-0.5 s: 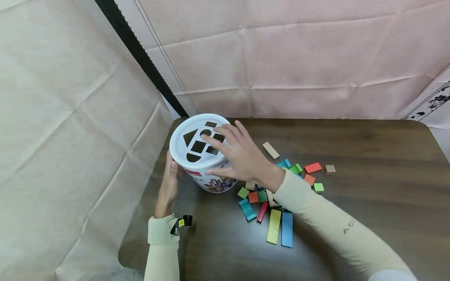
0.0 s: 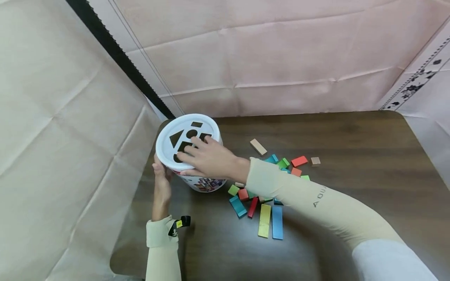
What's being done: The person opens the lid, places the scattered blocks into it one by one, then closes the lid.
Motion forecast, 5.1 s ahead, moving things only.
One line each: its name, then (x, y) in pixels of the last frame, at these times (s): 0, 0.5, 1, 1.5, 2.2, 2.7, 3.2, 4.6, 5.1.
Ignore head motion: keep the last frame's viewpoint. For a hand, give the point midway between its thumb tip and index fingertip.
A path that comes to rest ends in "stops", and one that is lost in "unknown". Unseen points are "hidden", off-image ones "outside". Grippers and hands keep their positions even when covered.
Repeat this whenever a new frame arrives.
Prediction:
white toy block bucket: (197, 167) (198, 168) (199, 167) (196, 157) (197, 153) stops
white shape-sorter lid: (188, 141) (189, 142) (185, 140) (197, 109) (291, 120) (284, 130) stops
left hand: (156, 154) (155, 157) (158, 157) (159, 145) (163, 144) (163, 144) (163, 143) stops
right hand: (180, 166) (181, 168) (178, 161) (206, 121) (309, 115) (307, 128) (307, 157) (188, 148) (202, 157)

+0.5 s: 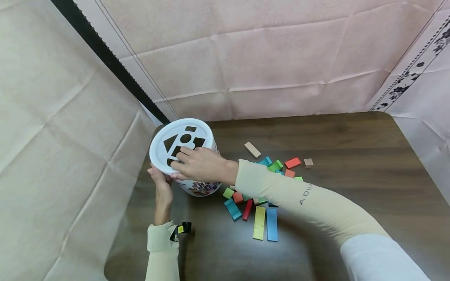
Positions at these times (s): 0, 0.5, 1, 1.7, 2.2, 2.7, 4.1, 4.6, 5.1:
white toy block bucket: (193, 172) (193, 170) (190, 160) (191, 157) stops
white shape-sorter lid: (182, 145) (179, 143) (189, 113) (284, 122) (277, 132) stops
left hand: (149, 162) (152, 161) (153, 149) (156, 148) stops
right hand: (174, 172) (172, 165) (198, 124) (301, 117) (299, 129) (300, 158) (181, 151) (197, 160) unknown

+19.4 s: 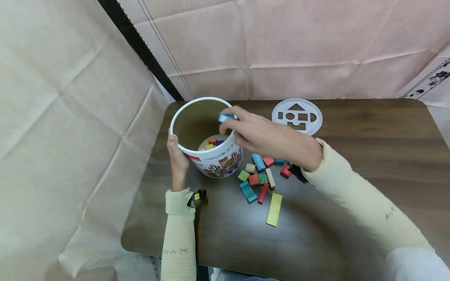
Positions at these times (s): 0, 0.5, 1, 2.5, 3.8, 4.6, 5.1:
long blue plank: (226, 118) hidden hidden (205, 145) stops
long yellow plank: (274, 209) (274, 209) (274, 209) (277, 210) hidden (202, 150) (202, 150)
right hand: (227, 138) (208, 142) (194, 143) (268, 214) (210, 148) (238, 148) (267, 187)

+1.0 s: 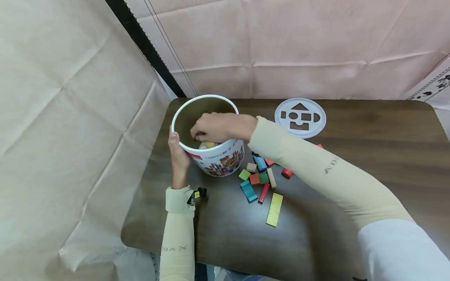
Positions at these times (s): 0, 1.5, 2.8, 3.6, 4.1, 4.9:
long yellow plank: (274, 209) (277, 211) hidden (203, 148) stops
natural wood rectangular block: (271, 178) (271, 178) (271, 178) (271, 178) (272, 178) (266, 147)
right hand: (196, 141) (268, 214) (212, 146) (240, 147) (268, 187) (262, 150)

